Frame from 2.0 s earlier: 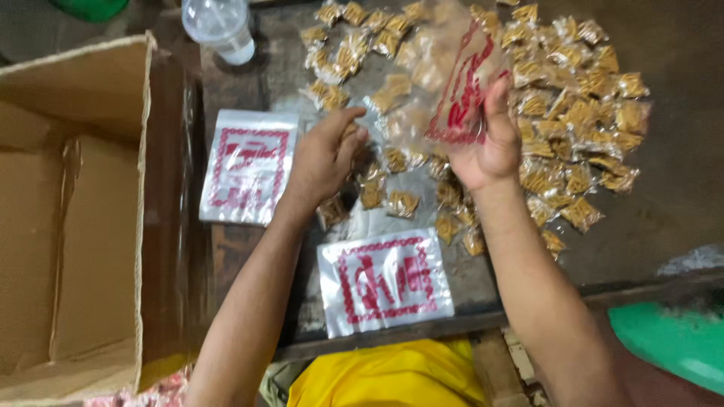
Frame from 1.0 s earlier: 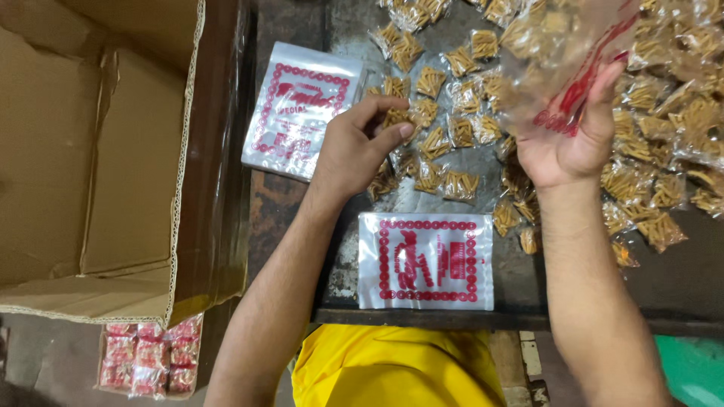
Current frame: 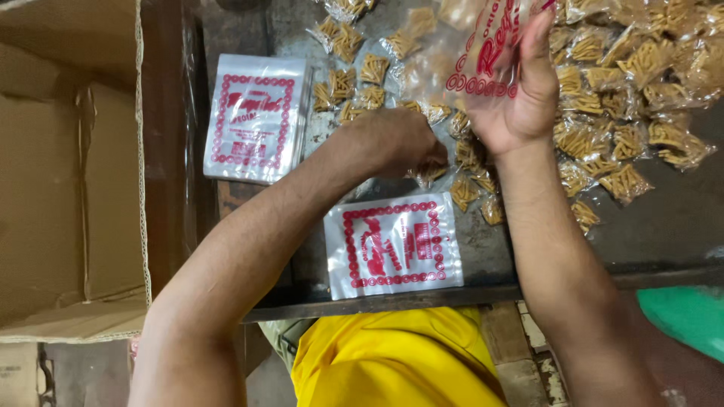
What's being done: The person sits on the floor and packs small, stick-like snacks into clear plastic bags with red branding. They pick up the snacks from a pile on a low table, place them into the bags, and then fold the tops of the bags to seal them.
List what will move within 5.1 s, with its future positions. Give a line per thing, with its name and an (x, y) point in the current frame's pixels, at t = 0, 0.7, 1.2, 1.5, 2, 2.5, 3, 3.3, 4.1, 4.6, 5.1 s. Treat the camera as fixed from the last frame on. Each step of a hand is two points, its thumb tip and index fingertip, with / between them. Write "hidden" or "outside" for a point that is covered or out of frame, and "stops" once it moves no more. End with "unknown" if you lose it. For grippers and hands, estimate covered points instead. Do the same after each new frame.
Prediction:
clear plastic bag with red branding: (475, 47) (474, 55) (482, 48) (486, 46) (491, 40) (480, 47) (446, 68) (451, 67) (427, 84) (397, 102) (381, 76)
bunch of small snack stick packets: (430, 170) (430, 140) (453, 138) (455, 138) (413, 120) (340, 89) (356, 84) (366, 96) (363, 106) (384, 113) (399, 95)
left hand: (420, 174)/(446, 169) (450, 151)/(423, 116) (468, 157)/(436, 137) (465, 156)/(456, 141) (411, 173)/(414, 150) (344, 115)/(359, 83) (360, 111)/(353, 72) (366, 120)/(364, 77) (365, 124)/(369, 87) (381, 135)/(381, 110) (373, 108)/(368, 80)
right hand: (544, 27)/(507, 11) (540, 32)/(494, 6) (547, 31)/(517, 12) (547, 34)/(518, 16) (544, 33)/(513, 11) (530, 49)/(476, 5) (496, 56)/(458, 27) (517, 48)/(459, 35) (476, 63)/(455, 74) (432, 90)/(427, 90) (362, 127)/(375, 103)

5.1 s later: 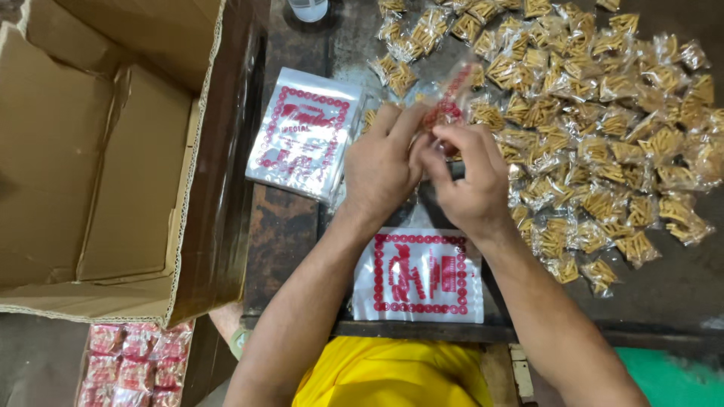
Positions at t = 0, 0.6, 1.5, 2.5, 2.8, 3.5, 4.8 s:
clear plastic bag with red branding: (445, 113) (469, 117) (463, 163) (462, 157) (456, 153) (463, 160) (512, 151)
bunch of small snack stick packets: (459, 133) (481, 115) hidden hidden hidden hidden (512, 156)
left hand: (430, 139)/(431, 114) (442, 162)/(439, 140) (456, 189)/(457, 155) (454, 203)/(462, 182) (448, 193)/(452, 165) (462, 203)/(469, 175) (278, 317)/(257, 293)
right hand: (417, 155)/(434, 135) (411, 176)/(408, 169) (478, 151)/(473, 123) (468, 161)/(472, 140) (476, 150)/(470, 163) (466, 150)/(449, 160) (548, 119)/(497, 149)

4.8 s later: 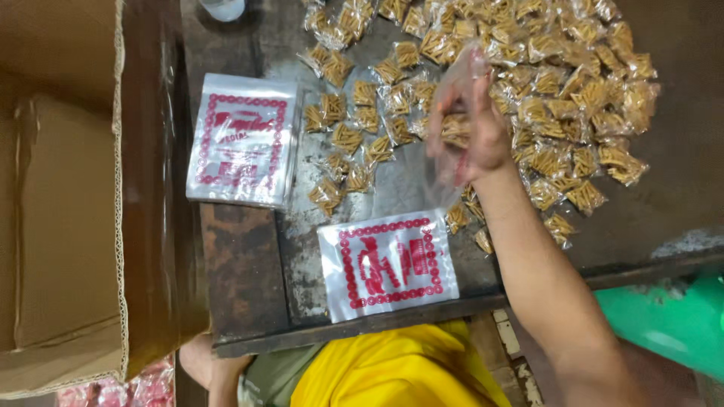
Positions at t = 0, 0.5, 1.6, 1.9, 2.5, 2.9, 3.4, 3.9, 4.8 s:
clear plastic bag with red branding: (455, 124) (497, 100) (520, 91) (509, 88) (503, 93) (487, 95) (485, 97) (475, 95) (425, 114)
bunch of small snack stick packets: (456, 130) hidden hidden hidden hidden (476, 120) (476, 118) (469, 120) hidden
bunch of small snack stick packets: (326, 196) (326, 196) (341, 157) (350, 165) (352, 169) (363, 165) (353, 168) (346, 172) (376, 142)
left hand: (261, 334)/(235, 315) (269, 294)/(269, 291) (349, 163)/(334, 154) (354, 187)/(348, 160) (349, 183)/(344, 174) (369, 176)/(355, 167) (348, 181)/(350, 147) (334, 186)/(340, 168) (378, 154)/(383, 117)
right hand: (482, 87)/(441, 125) (527, 98)/(445, 106) (568, 89)/(468, 91) (534, 85)/(463, 95) (531, 76)/(457, 96) (494, 72)/(454, 101) (497, 76)/(456, 99) (486, 83)/(449, 97) (471, 93)/(443, 114)

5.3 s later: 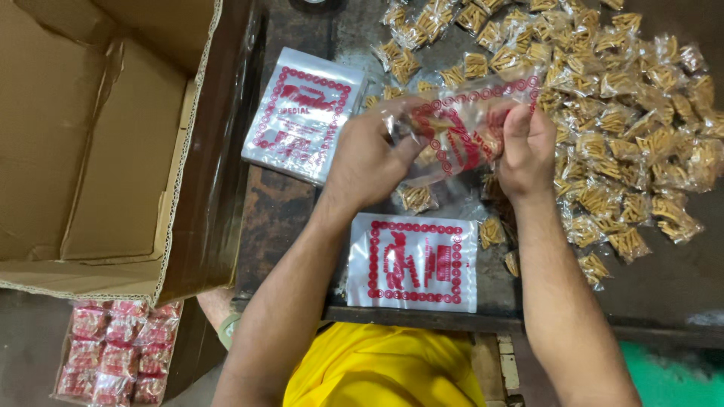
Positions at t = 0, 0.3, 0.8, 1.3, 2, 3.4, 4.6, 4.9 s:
clear plastic bag with red branding: (466, 128) (472, 127) (456, 128) (463, 134) (457, 136) (532, 112) (517, 110) (507, 109)
bunch of small snack stick packets: (432, 141) (449, 139) hidden hidden hidden hidden hidden hidden
bunch of small snack stick packets: (416, 198) (416, 198) (416, 198) (416, 198) hidden hidden (407, 184) (409, 184)
left hand: (428, 148)/(432, 115) (437, 156)/(451, 132) (436, 150)/(440, 133) (454, 164)/(440, 155) (460, 168)/(452, 167) (443, 159)/(436, 151) (387, 201)/(425, 177) (396, 192)/(429, 187)
right hand: (525, 105)/(490, 125) (533, 111)/(484, 123) (504, 117)/(475, 134) (450, 158)/(457, 129) (466, 160)/(450, 121) (610, 91)/(543, 53) (587, 94)/(520, 73) (573, 95)/(513, 70)

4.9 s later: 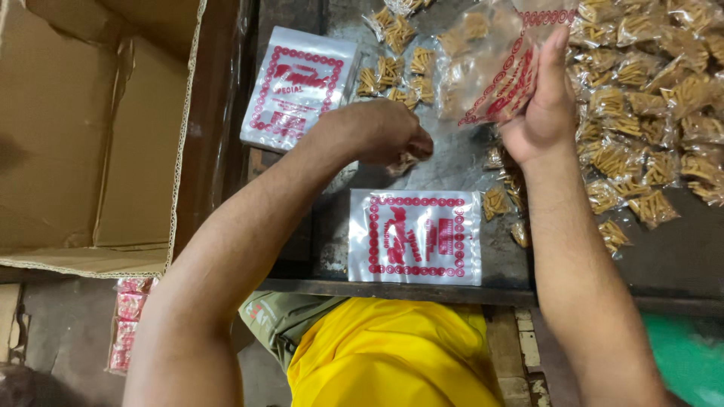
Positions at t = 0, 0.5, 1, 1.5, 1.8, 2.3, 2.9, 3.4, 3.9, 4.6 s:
clear plastic bag with red branding: (498, 68) (510, 70) (492, 84) (479, 96) (477, 90) (464, 100) (454, 111) (455, 105) (520, 54) (589, 66)
bunch of small snack stick packets: (405, 158) (377, 159) (434, 105) (463, 101) (472, 98) hidden hidden hidden hidden hidden
left hand: (393, 168)/(428, 162) (376, 166)/(372, 159) (425, 123)/(441, 84) (446, 117)/(455, 72) (473, 106)/(468, 63) (456, 117)/(455, 85) (452, 105)/(456, 86) (438, 101)/(435, 118) (397, 69)/(397, 66) (441, 103)/(426, 103)
right hand: (563, 43)/(505, 25) (568, 44)/(506, 29) (526, 60)/(479, 66) (524, 70)/(496, 77) (518, 84)/(471, 90) (490, 123)/(444, 86) (458, 148)/(443, 89) (489, 106)/(447, 90) (589, 46)/(532, 19) (630, 52)/(563, 25)

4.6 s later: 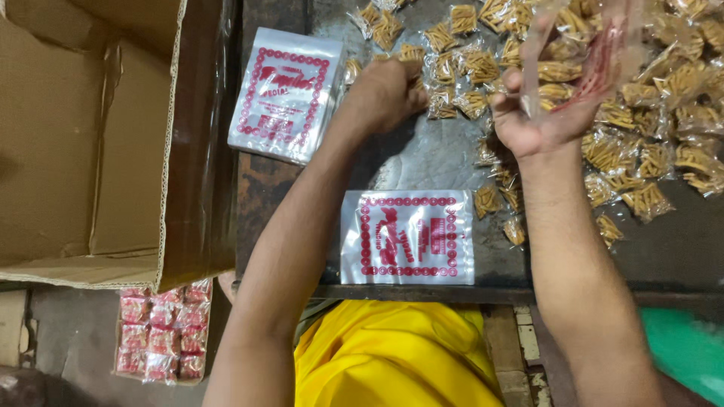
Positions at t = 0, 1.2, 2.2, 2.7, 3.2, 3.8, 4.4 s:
clear plastic bag with red branding: (577, 62) (508, 61) (467, 104) (459, 107) (454, 96) (554, 69) (527, 65)
bunch of small snack stick packets: (414, 68) (386, 96) hidden hidden hidden (524, 107) (516, 104)
left hand: (430, 102)/(415, 103) (391, 126)/(393, 85) (437, 156)/(438, 142) (439, 159)/(430, 163) (444, 140)/(423, 130) (363, 76)/(353, 54) (383, 88)/(389, 82)
right hand: (620, 46)/(549, 21) (578, 42)/(502, 21) (498, 97)/(475, 70) (513, 75)/(464, 101) (506, 71)/(445, 92) (601, 69)/(507, 48) (595, 39)/(513, 64)

